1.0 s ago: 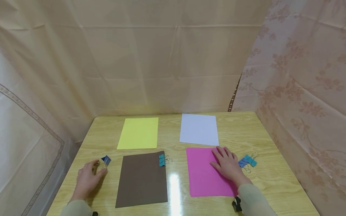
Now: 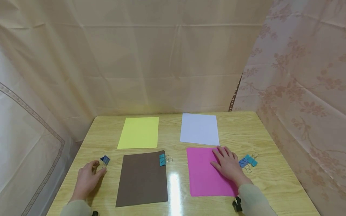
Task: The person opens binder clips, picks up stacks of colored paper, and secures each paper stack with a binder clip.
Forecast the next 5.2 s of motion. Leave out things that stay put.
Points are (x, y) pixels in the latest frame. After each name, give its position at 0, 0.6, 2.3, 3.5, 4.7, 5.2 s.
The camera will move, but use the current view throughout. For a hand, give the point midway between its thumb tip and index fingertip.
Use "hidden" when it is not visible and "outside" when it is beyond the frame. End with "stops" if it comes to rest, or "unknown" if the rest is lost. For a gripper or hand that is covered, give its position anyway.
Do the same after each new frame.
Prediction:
blue binder clip: (105, 160) (105, 160) (104, 162) (106, 161) (112, 154) (117, 152)
left hand: (103, 165) (103, 165) (102, 166) (103, 166) (108, 159) (112, 157)

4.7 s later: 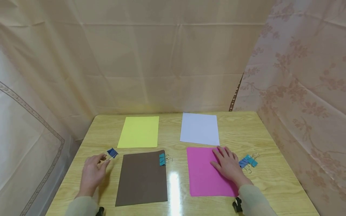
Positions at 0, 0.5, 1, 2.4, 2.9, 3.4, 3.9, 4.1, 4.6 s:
blue binder clip: (112, 153) (117, 152) (122, 152) (136, 157) (138, 157) stops
left hand: (108, 159) (112, 156) (116, 156) (131, 159) (132, 160) stops

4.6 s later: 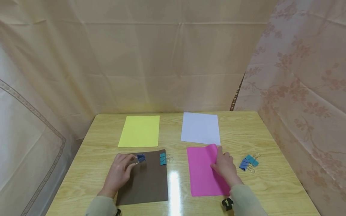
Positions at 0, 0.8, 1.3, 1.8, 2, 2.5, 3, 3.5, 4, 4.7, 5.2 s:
pink paper stack: (209, 170) (206, 171) (205, 173) (205, 173) (204, 173) (204, 173) (204, 173) (204, 172) (204, 171) (202, 167) (202, 165)
right hand: (217, 156) (216, 154) (219, 156) (221, 154) (222, 154) (222, 155) (221, 156) (220, 156) (219, 154) (218, 150) (218, 149)

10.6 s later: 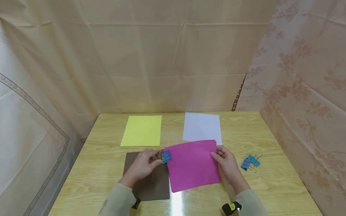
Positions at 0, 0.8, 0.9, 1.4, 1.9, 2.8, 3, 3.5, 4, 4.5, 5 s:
blue binder clip: (167, 155) (167, 153) (166, 153) (166, 152) (167, 152) (170, 153) (171, 155) (174, 154) (176, 154) (177, 154) (179, 154)
pink paper stack: (192, 164) (191, 164) (191, 164) (190, 164) (191, 165) (195, 168) (197, 169) (198, 170) (200, 170) stops
left hand: (163, 158) (162, 153) (162, 153) (161, 151) (161, 152) (160, 150) (160, 150) (157, 150) (154, 149) (151, 149) (149, 150)
right hand: (211, 151) (211, 151) (211, 151) (210, 152) (211, 153) (214, 154) (215, 155) (218, 156) (219, 157) stops

